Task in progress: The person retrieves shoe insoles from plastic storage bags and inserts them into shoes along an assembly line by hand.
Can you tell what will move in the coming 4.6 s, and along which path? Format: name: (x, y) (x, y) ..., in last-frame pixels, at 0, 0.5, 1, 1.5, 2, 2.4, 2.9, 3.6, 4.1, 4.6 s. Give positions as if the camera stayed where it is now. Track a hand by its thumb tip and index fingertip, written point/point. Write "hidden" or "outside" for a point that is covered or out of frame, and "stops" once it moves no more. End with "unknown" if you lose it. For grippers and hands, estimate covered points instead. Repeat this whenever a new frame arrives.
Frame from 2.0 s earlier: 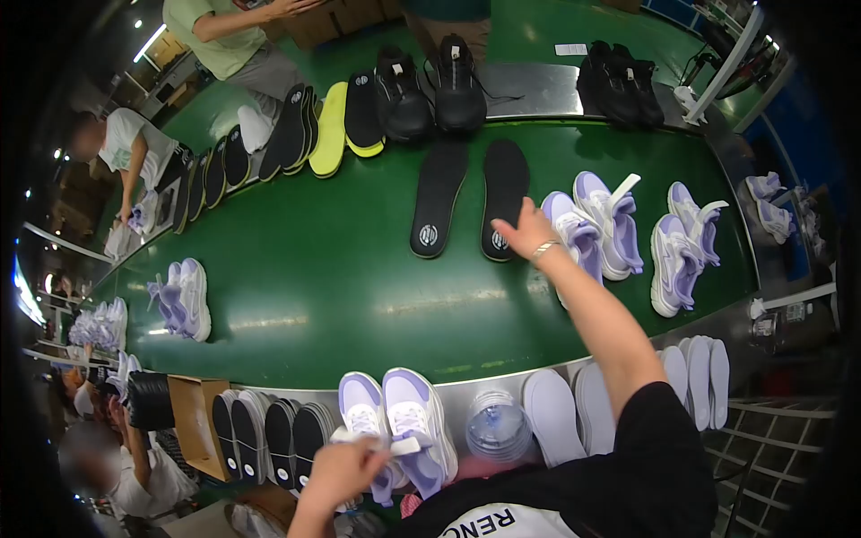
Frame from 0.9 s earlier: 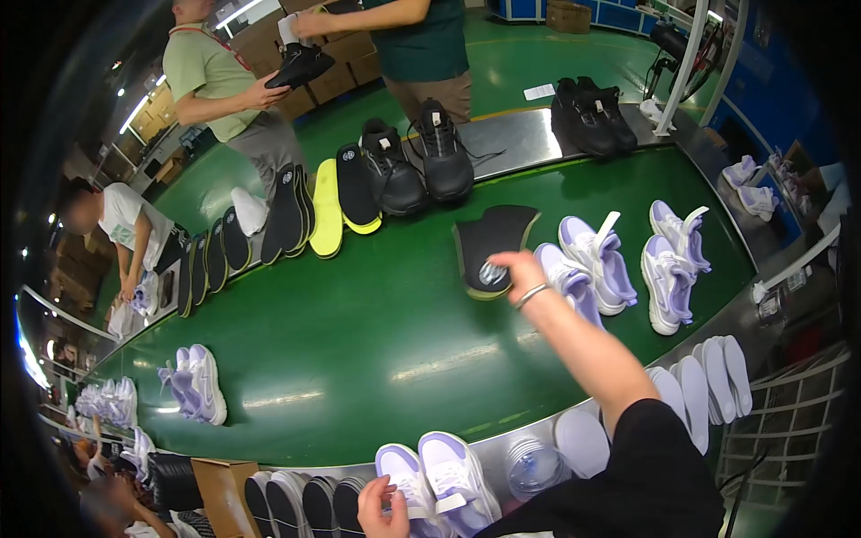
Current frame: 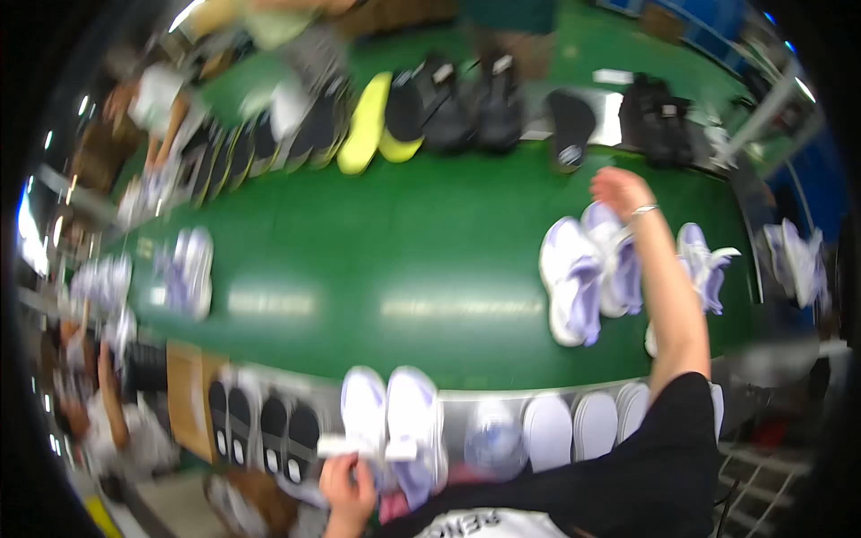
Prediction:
pair of white and purple sneakers: (393, 430) (379, 427) (236, 431) (237, 435) (245, 430) stops
white and purple sneaker: (570, 280) (570, 280) (563, 281) (558, 270) (479, 324) (478, 324) (477, 314) (478, 323) (494, 335) (495, 332)
white and purple sneaker: (613, 258) (613, 258) (610, 260) (601, 254) (540, 300) (533, 304) stops
white insole: hidden hidden hidden hidden hidden (551, 438) (567, 440) (580, 422) (560, 441) (560, 441)
left hand: (363, 462)/(356, 457) (364, 465)/(350, 457) (238, 462)/(210, 444) (252, 481)/(204, 452) (233, 462)/(222, 446) (483, 317)/(472, 290) (471, 265)/(473, 274) (455, 311)/(453, 304) (434, 380)/(433, 367) (473, 328)/(454, 311)
right hand: (604, 172)/(599, 173) (575, 316)/(600, 294) (575, 336)/(580, 322) (572, 318)/(583, 303) (516, 384)/(530, 359) (537, 470)/(559, 456) (547, 469)/(571, 457) (565, 469)/(589, 453) (626, 464)/(647, 450) (689, 452)/(711, 439)

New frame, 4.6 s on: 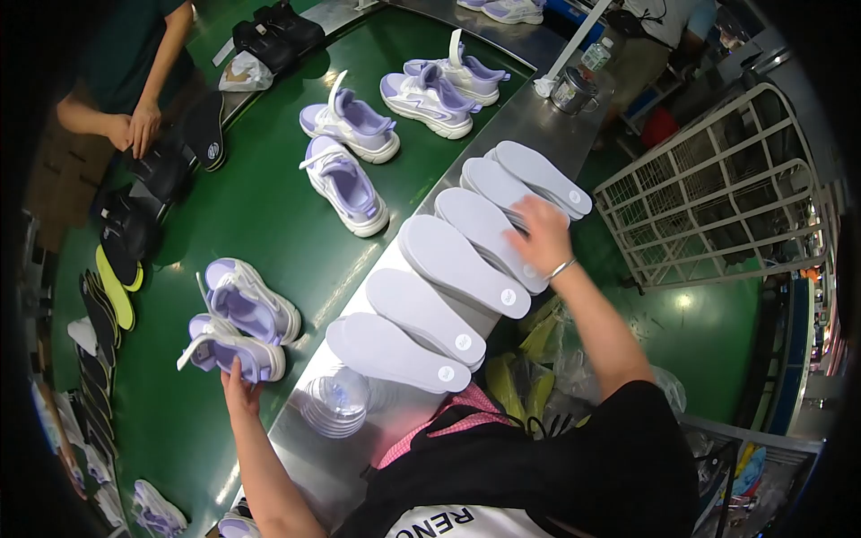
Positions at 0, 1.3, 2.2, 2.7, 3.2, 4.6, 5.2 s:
white and purple sneaker: (235, 350) (273, 260) (271, 261) (299, 227) (302, 237) (302, 237) hidden
white and purple sneaker: (346, 186) (346, 186) (346, 186) (353, 163) (356, 170) (356, 170) hidden
white and purple sneaker: (350, 129) (350, 129) (355, 131) (355, 110) (364, 128) (364, 128) hidden
stack of white insoles: (397, 352) (397, 352) (397, 352) (397, 352) (397, 352) (491, 414) (435, 491)
stack of white insoles: (425, 317) (425, 317) (425, 317) (425, 317) (425, 317) (556, 414) (450, 461)
left hand: (232, 360)/(227, 358) (279, 277)/(265, 286) (283, 280)/(267, 284) (312, 246)/(287, 244) (426, 364)/(407, 365) (539, 475)/(530, 441) outside/(474, 524)
right hand: (506, 240)/(515, 207) (389, 120)/(382, 98) (336, 91)/(341, 94) (371, 154)/(378, 140) (501, 306)/(495, 287) (567, 475)/(559, 447) (514, 510)/(485, 494)

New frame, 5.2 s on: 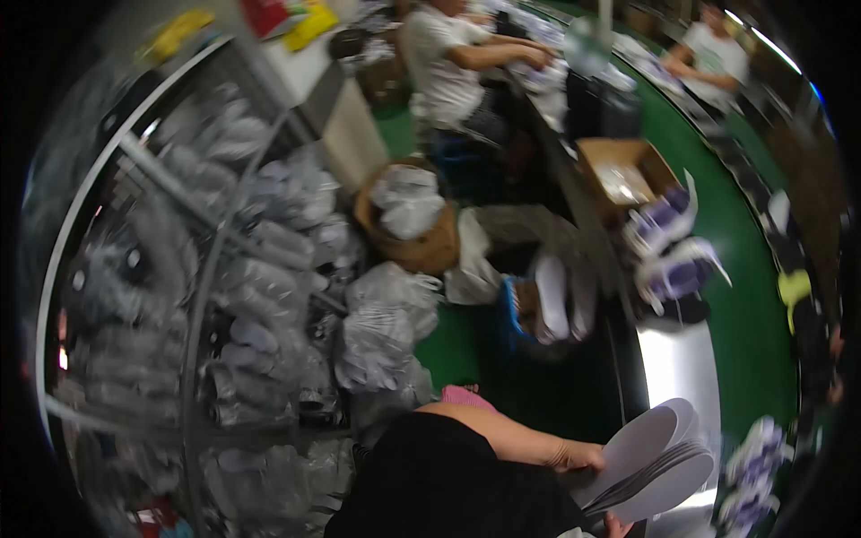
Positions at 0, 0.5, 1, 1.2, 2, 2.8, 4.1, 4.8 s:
stack of white insoles: (635, 451) (332, 130) (202, 136) (201, 141) hidden hidden hidden hidden
stack of white insoles: (666, 487) (513, 245) (274, 81) (223, 101) hidden hidden hidden hidden
stack of white insoles: (550, 299) hidden hidden hidden hidden hidden (553, 275) (568, 307)
stack of white insoles: (583, 299) hidden hidden hidden hidden hidden (582, 302) (589, 342)
left hand: (596, 474)/(618, 470) (324, 143)/(328, 137) (199, 131)/(199, 133) (199, 138)/(200, 138) (230, 119)/(207, 126) (184, 376)/(178, 372) (539, 295)/(523, 299) (535, 340)/(542, 351)
right hand: (608, 511)/(626, 493) (496, 265)/(514, 256) (275, 81)/(274, 81) (222, 92)/(226, 91) (236, 107)/(235, 108) (318, 286)/(319, 291) (594, 312)/(605, 318) (546, 378)/(586, 365)

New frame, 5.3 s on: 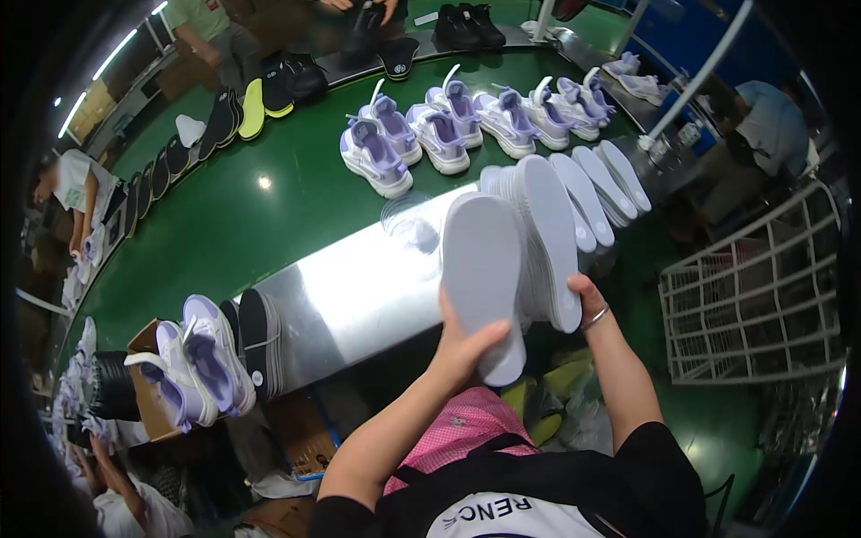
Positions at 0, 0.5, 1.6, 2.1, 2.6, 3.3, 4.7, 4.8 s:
white and purple sneaker: (374, 159) (374, 159) (360, 157) (354, 172) (349, 166) (351, 171) (284, 179) (284, 179)
white and purple sneaker: (391, 130) (391, 130) (391, 130) (391, 130) (391, 130) (391, 130) (371, 137) (368, 134)
stack of white insoles: (484, 282) (493, 209) (477, 135) stops
stack of white insoles: (545, 242) (531, 195) (493, 97) stops
white insole: hidden hidden (449, 137) (359, 169) (356, 163) hidden (286, 186) (286, 186)
white insole: hidden hidden hidden hidden hidden hidden (553, 135) (535, 109)
left hand: (501, 329)/(471, 288) (511, 232)/(474, 246) (356, 140)/(339, 132) (347, 150)/(341, 153) (343, 149)/(337, 154) (343, 155)/(338, 160) (401, 160)/(392, 161) (383, 151)/(371, 145)
right hand: (568, 282)/(536, 265) (549, 228)/(545, 224) (475, 187)/(486, 169) (372, 174)/(374, 174) (374, 176)/(376, 174) (366, 180)/(371, 183) (567, 174)/(581, 159) (551, 149)/(557, 147)

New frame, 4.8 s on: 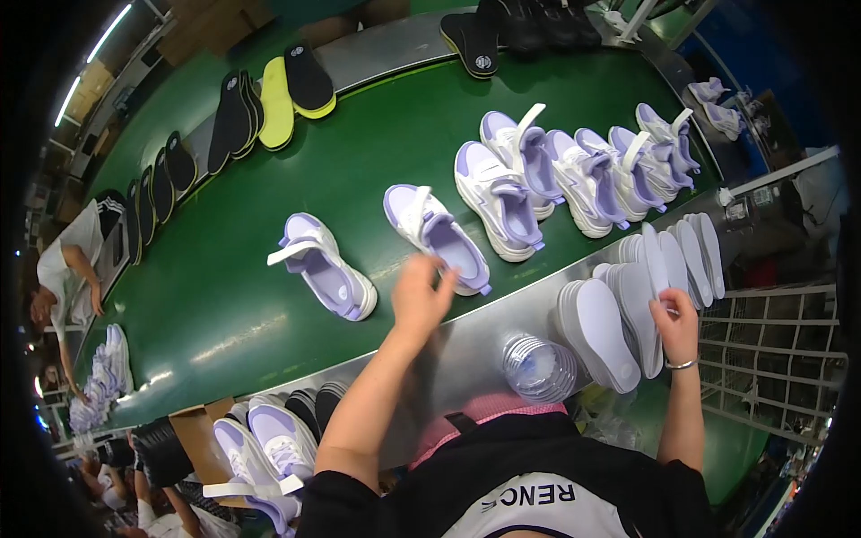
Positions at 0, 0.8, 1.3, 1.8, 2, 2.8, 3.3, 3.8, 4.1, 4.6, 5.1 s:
white and purple sneaker: (437, 239) (427, 247) (427, 250) (425, 252) (422, 250) (375, 237) stops
white and purple sneaker: (498, 200) (498, 200) (498, 200) (498, 200) (498, 200) (496, 224) (481, 227) (482, 230) (480, 228) (487, 227) (424, 213)
white insole: (655, 266) (454, 261) (441, 261) (444, 262) (433, 262) (377, 252) stops
white insole: hidden hidden hidden hidden hidden (608, 267) (502, 233) (496, 237) (499, 237) (505, 237) (437, 227)
left hand: (461, 275)/(441, 256) (410, 227)/(400, 230) (411, 231)/(400, 233) (408, 227)/(397, 228) (394, 224)/(383, 221) (507, 190)/(498, 185) (487, 188)/(477, 191) (479, 191)/(475, 196) (480, 190)/(476, 194) (483, 190)/(474, 194) (396, 147)/(390, 145)
right hand: (650, 308)/(657, 300) (485, 301)/(488, 282) (452, 274)/(451, 270) (480, 301)/(465, 280) (474, 310)/(453, 278) (619, 311)/(630, 299) (532, 251)/(528, 244) (518, 246)/(515, 247) (516, 242)/(511, 240) (546, 270)/(537, 265) (675, 276)/(681, 262)

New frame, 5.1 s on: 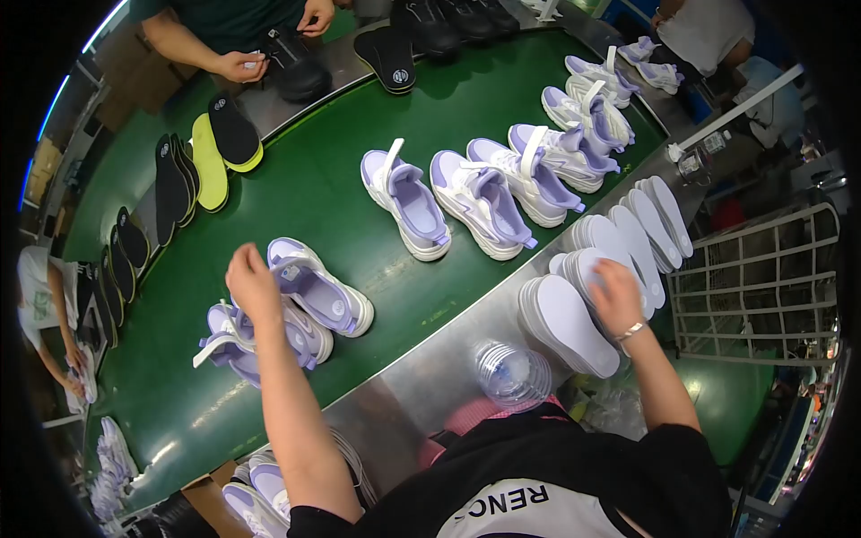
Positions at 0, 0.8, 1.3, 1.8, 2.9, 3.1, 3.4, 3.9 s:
white and purple sneaker: (405, 203) (414, 247) (403, 266) (406, 263) (353, 254) stops
white and purple sneaker: (480, 204) (480, 204) (480, 204) (480, 204) (480, 204) (480, 204) (470, 214) (450, 233)
white insole: (599, 276) (564, 283) (419, 275) (413, 272) (362, 265) stops
white insole: hidden hidden hidden hidden hidden (596, 293) (594, 285) (532, 249)
left hand: (264, 246)/(261, 243) (414, 227)/(394, 215) (386, 247)/(376, 248) (386, 250)/(380, 249) (323, 239)/(312, 220) (447, 226)/(441, 206) (505, 259)/(502, 254) (458, 207)/(440, 203)
right hand: (590, 291)/(595, 274) (566, 285)/(563, 286) (448, 298)/(446, 277) (433, 284)/(429, 282) (559, 286)/(557, 265) (606, 308)/(618, 287) (596, 322)/(610, 289) (557, 277)/(561, 273)

